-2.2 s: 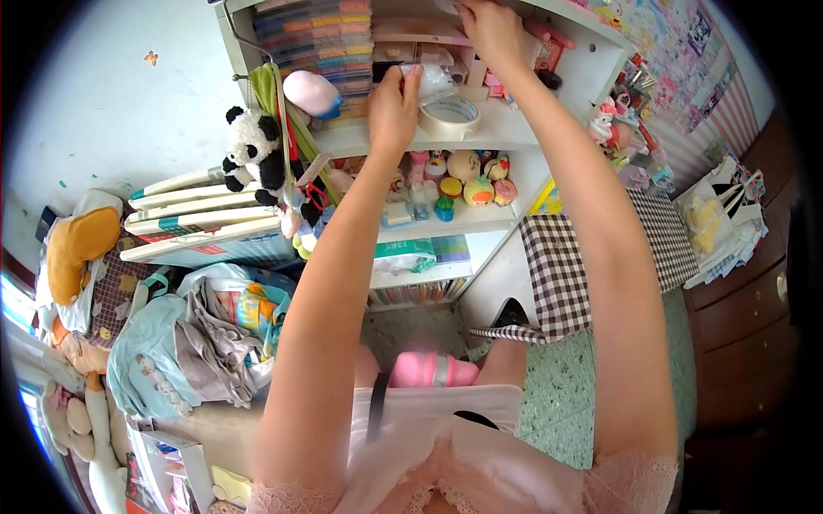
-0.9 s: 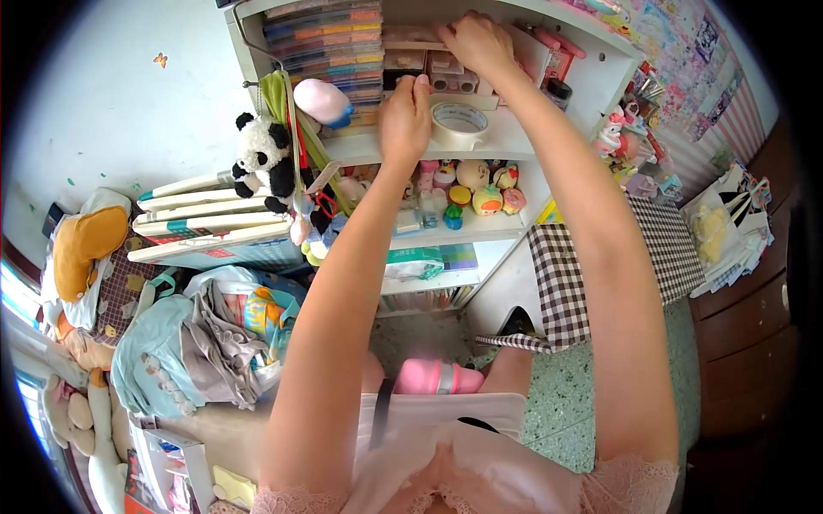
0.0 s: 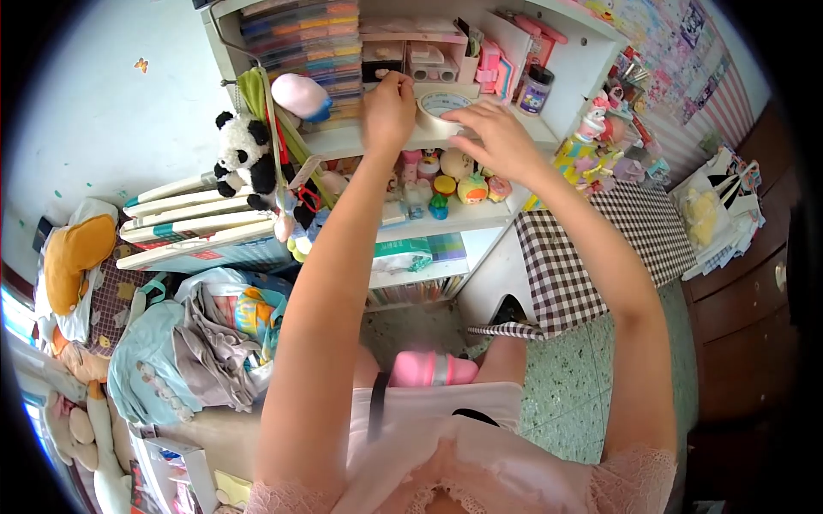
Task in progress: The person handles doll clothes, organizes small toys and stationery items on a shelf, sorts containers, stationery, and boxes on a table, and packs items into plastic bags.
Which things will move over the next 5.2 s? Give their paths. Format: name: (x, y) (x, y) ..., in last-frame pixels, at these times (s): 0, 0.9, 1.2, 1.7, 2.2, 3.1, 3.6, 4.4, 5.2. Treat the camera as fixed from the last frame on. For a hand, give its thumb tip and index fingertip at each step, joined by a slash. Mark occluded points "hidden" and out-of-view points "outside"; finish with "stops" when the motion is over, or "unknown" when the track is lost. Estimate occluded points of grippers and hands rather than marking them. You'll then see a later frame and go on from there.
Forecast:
white tape roll: (445, 111) (445, 29) (404, 16) (408, 12) (408, 12) (408, 12) (408, 12) (408, 12) hidden
left hand: (407, 80)/(408, 84) (417, 87)/(424, 88) (414, 87)/(416, 85) (404, 88)/(400, 76) (403, 90)/(400, 73) (421, 104)/(408, 73) (433, 103)/(421, 76) (459, 148)/(440, 109) (456, 146)/(441, 106)
right hand: (456, 128)/(452, 114) (461, 49)/(456, 32) (418, 14)/(413, 12) (448, 88)/(456, 69) (453, 102)/(457, 73) (441, 102)/(447, 67) (535, 50)/(544, 7) (566, 42)/(578, 7) (560, 36)/outside

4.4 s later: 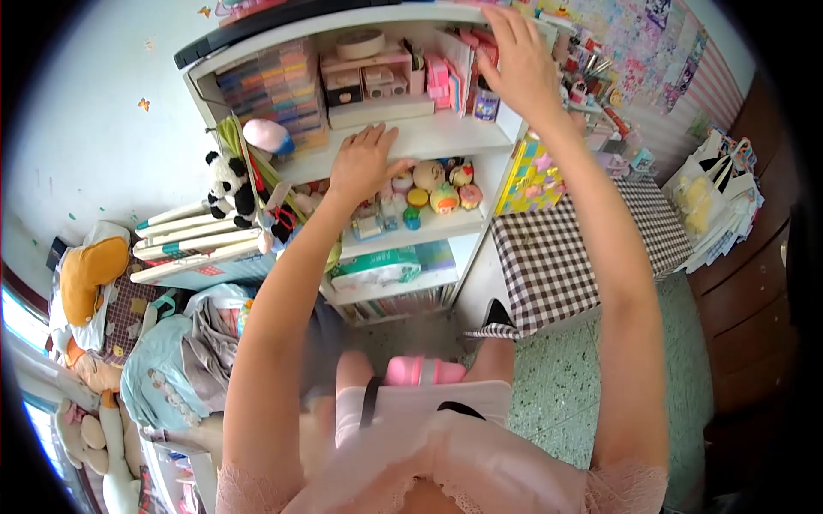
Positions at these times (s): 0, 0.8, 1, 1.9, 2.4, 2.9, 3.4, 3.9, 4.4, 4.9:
small pink suitcase: (424, 373) (424, 373) (424, 373) (445, 404) (409, 441) (399, 425) (404, 345) (402, 351) (351, 392) (351, 392)
left hand: (411, 163)/(393, 130) (409, 161)/(393, 127) (408, 160)/(392, 126) (423, 368)/(407, 345) (413, 462)/(391, 435) (411, 412)/(398, 388) (400, 419)/(394, 406) (336, 473)/(323, 470) outside outside
right hand: (484, 48)/(487, 11) (479, 44)/(490, 3) (473, 40)/(482, 1) (490, 97)/(499, 43) (419, 469)/(417, 430) (414, 430)/(428, 393) (419, 330)/(451, 301) (421, 332)/(434, 312) outside/(257, 504) outside

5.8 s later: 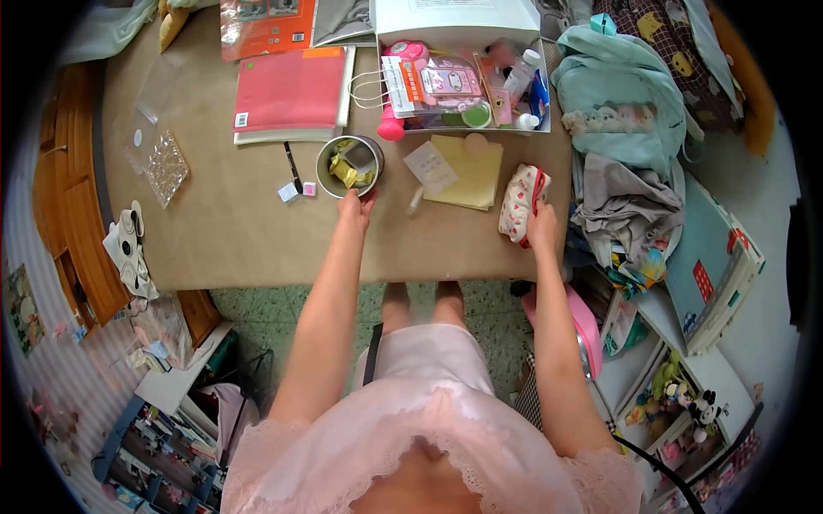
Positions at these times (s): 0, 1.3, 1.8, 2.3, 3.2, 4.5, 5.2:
pink toy wand: (397, 87) (415, 74) (416, 79) (410, 81) (446, 89) (403, 64) (444, 87)
clear packet with orange label: (432, 84) (488, 89) (474, 98) stops
white paper slip: (430, 167) (430, 167) (430, 167) (441, 161) (458, 148) hidden (400, 112)
left hand: (354, 187)/(354, 182) (425, 117)/(398, 102) (436, 136)/(405, 109) (412, 131)/(393, 108) (385, 111)/(396, 90) (432, 128)/(414, 110) (350, 172)/(322, 155)
right hand: (534, 206)/(537, 201) (497, 89)/(517, 79) (463, 150)/(469, 128) (449, 171)/(453, 161) (473, 152)/(476, 143) (408, 105)/(431, 84) (414, 120)/(420, 109)

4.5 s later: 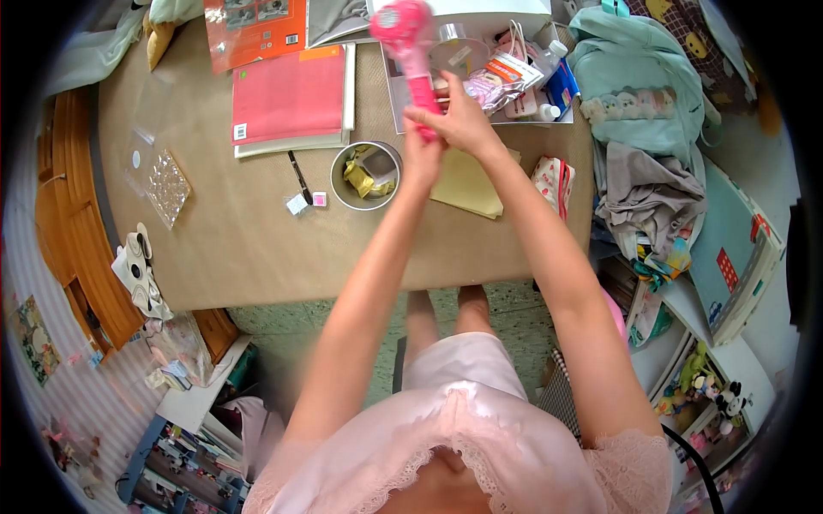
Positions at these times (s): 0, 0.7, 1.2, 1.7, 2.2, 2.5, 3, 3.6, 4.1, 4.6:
round tin with yellow wrappers: (365, 175) (368, 176) (368, 178) (405, 94) (415, 186) (407, 210) stops
pink toy wand: (409, 58) (461, 78) stops
black pen: (300, 177) (300, 177) (300, 177) (300, 177) (300, 177) (300, 177) (300, 177) (307, 168) (282, 212) (313, 214)
small pink square case: (320, 199) (320, 199) (320, 199) (320, 199) (320, 199) (320, 199) (320, 199) (320, 199) (298, 211) (317, 212)
small pale blue packet: (297, 204) (297, 204) (297, 204) (297, 204) (297, 204) (297, 204) (314, 198) (310, 184) hidden hidden
left hand: (449, 125)/(426, 107) (362, 179)/(330, 163) (340, 192)/(336, 177) (380, 124)/(379, 105) (390, 212)/(390, 190) (375, 210)/(370, 203) (321, 204)/(301, 197) (316, 178)/(303, 179) (297, 209)/(285, 209) (327, 205)/(316, 209)
right hand: (421, 103)/(443, 78) (427, 118)/(431, 105) (413, 121)/(426, 104) (456, 143)/(463, 133) (455, 139)/(457, 134) (451, 145)/(455, 138) (449, 143)/(452, 136) (449, 142)/(452, 135) (438, 143)/(443, 129) (341, 225)/(347, 204)

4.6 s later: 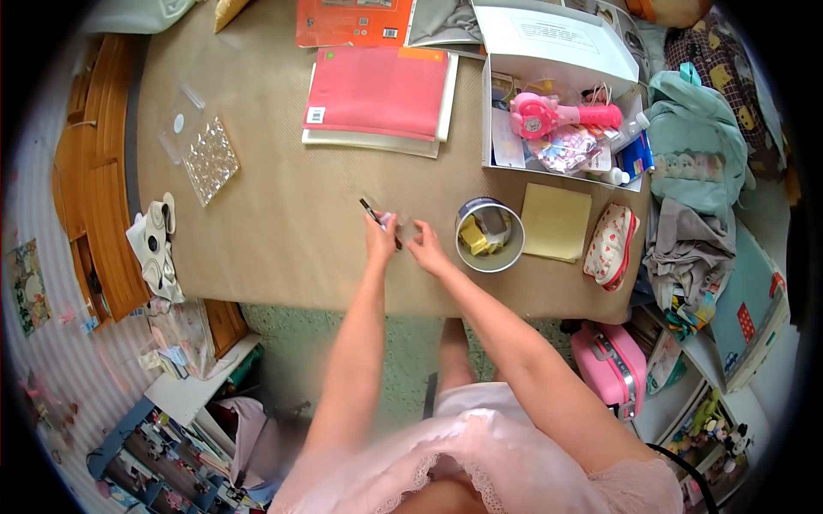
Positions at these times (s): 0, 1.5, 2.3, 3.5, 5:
round tin with yellow wrappers: (489, 235) (489, 235) (474, 233) (511, 234) (511, 234)
folded yellow cloth: (556, 222) (556, 222) (556, 223) (602, 221) (580, 165)
black pen: (378, 221) (581, 156) (595, 129) stops
left hand: (395, 215)/(381, 216) (497, 153)/(480, 137) (458, 249)/(454, 233) (585, 234)/(583, 225) (598, 204)/(591, 181)
right hand: (408, 238)/(417, 217) (597, 182)/(585, 172) (572, 220)/(600, 207) (632, 259)/(618, 232) (605, 180)/(598, 181)

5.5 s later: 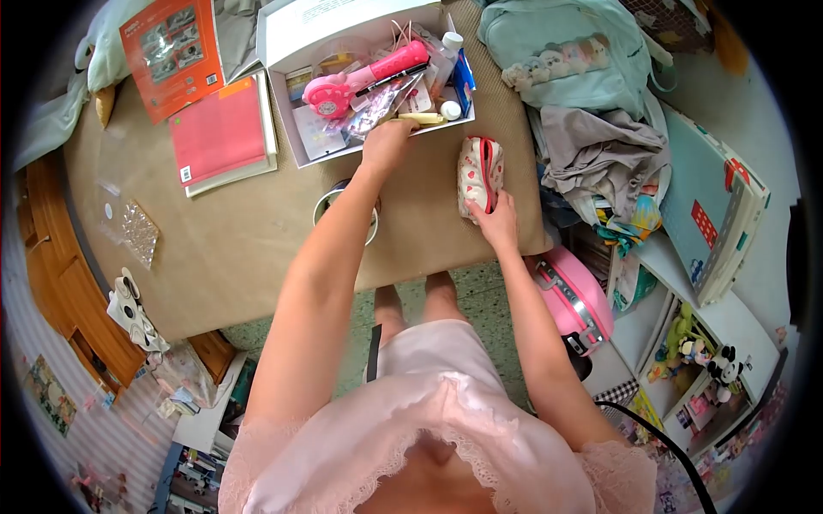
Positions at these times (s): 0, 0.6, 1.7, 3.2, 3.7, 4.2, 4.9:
patterned pouch with red zipper: (480, 177) (479, 179) (475, 179) (468, 142) (473, 161) stops
round tin with yellow wrappers: (345, 215) (345, 215) (345, 215) (415, 145) stops
white box with hinged lid: (365, 80) (367, 66) (379, 97) (416, 48) stops
left hand: (412, 138)/(414, 129) (278, 69)/(264, 76) (281, 104)/(279, 97) (401, 167)/(388, 152) (336, 265)/(342, 257) (216, 345)/(220, 336) (173, 328)/(178, 322)
right hand: (479, 199)/(504, 187) (485, 193)/(495, 184) (480, 121)/(496, 119) (478, 152)/(480, 142) (432, 217)/(434, 192) (236, 297)/(230, 277) (154, 227)/(162, 204)

